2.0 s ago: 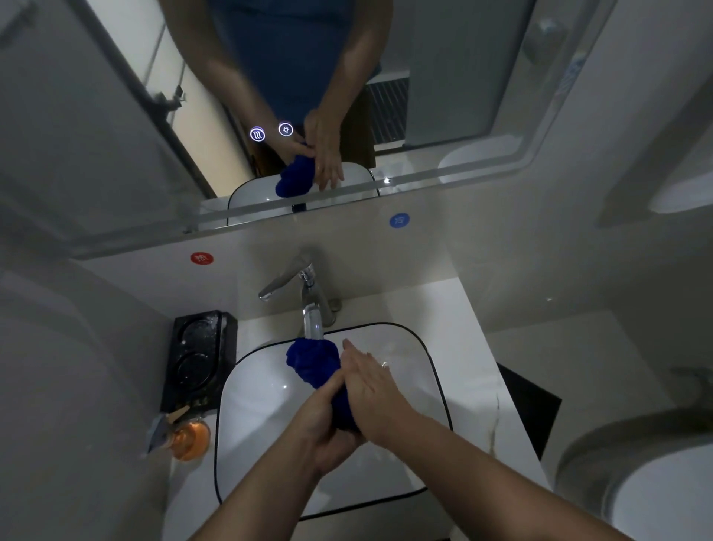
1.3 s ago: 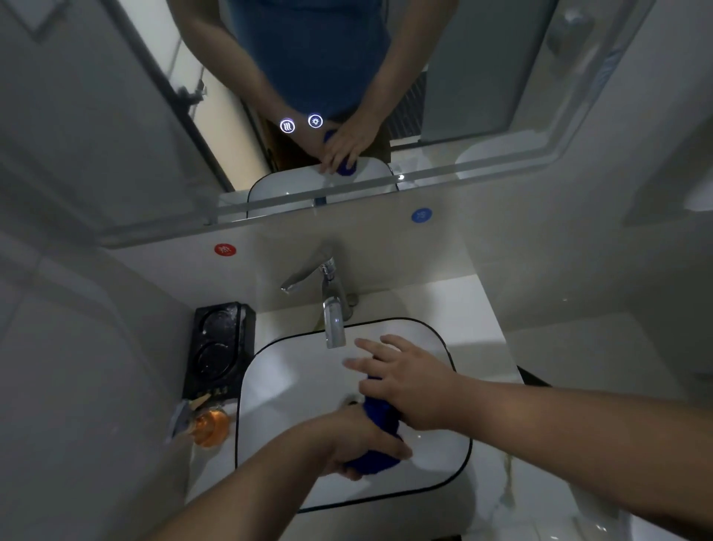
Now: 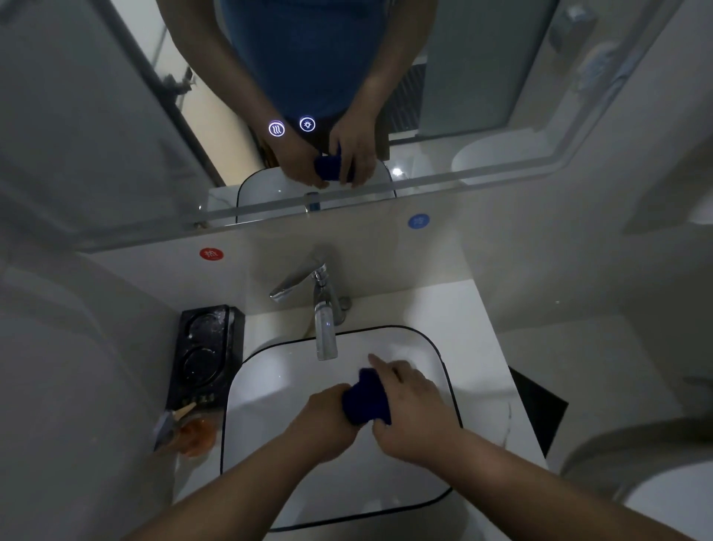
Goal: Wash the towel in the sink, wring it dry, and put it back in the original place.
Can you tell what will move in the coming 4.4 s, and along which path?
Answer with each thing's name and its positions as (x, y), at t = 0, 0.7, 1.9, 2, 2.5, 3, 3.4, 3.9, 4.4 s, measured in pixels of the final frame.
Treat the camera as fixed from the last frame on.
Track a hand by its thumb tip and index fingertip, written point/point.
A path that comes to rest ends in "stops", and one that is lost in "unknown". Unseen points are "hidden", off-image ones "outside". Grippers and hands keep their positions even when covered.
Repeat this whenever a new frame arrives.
blue towel: (367, 400) (375, 414) (374, 431) (376, 431) (361, 407) (354, 415) (376, 419) (380, 442) (370, 428)
left hand: (362, 414)/(356, 411) (364, 415)/(360, 391) (381, 462)/(371, 453) (369, 459)/(356, 462) (346, 409)/(346, 381) (339, 361)/(333, 349) (345, 348)/(340, 343) (348, 377)/(346, 366) (349, 466)/(340, 450)
right hand: (378, 422)/(370, 355) (384, 443)/(379, 427) (395, 435)/(371, 418) (394, 438)/(379, 421) (369, 421)/(368, 409) (330, 398)/(333, 406) unknown

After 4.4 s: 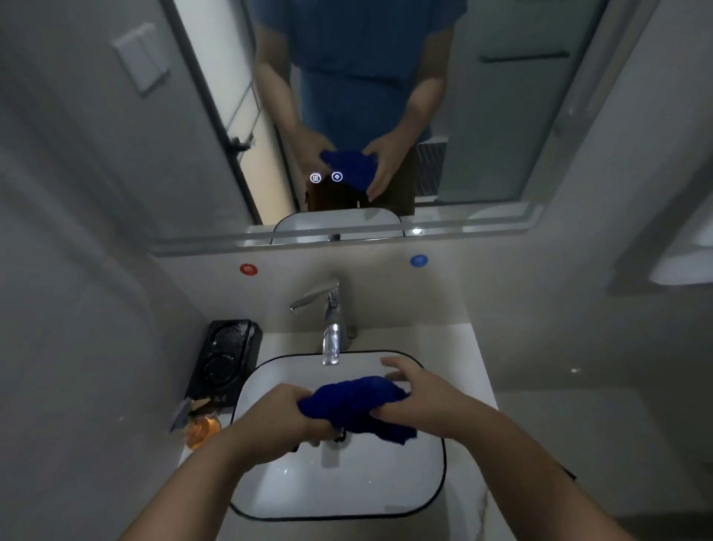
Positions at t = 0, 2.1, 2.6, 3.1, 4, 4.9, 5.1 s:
blue towel: (356, 406) hidden hidden hidden (303, 432) (309, 370) (375, 399)

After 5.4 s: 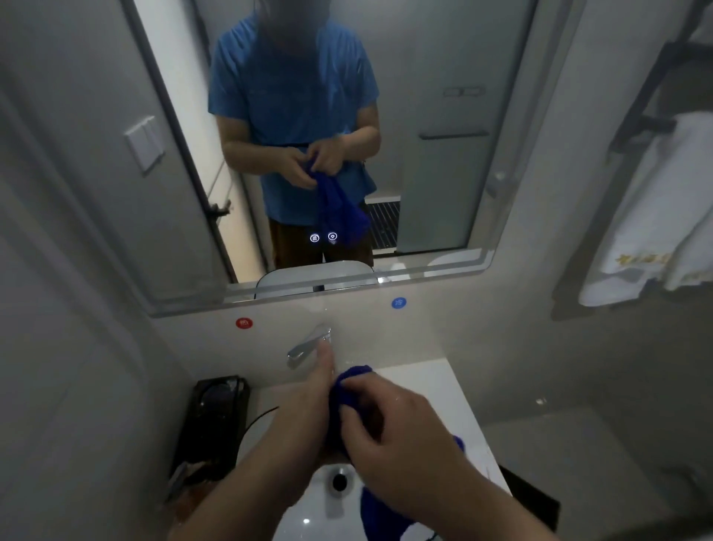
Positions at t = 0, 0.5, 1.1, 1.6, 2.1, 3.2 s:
blue towel: (354, 429) (316, 432) (345, 467) (325, 424) (368, 428) (454, 406)
left hand: (332, 345)/(376, 384) (325, 385)/(347, 356) (346, 435)/(345, 394) (295, 333)/(305, 350) (278, 372)/(268, 389) (427, 388)/(428, 388)
right hand: (344, 411)/(330, 394) (351, 379)/(367, 331) (337, 397)/(304, 374) (361, 471)/(360, 472) (444, 368)/(441, 380) (473, 404)/(472, 396)

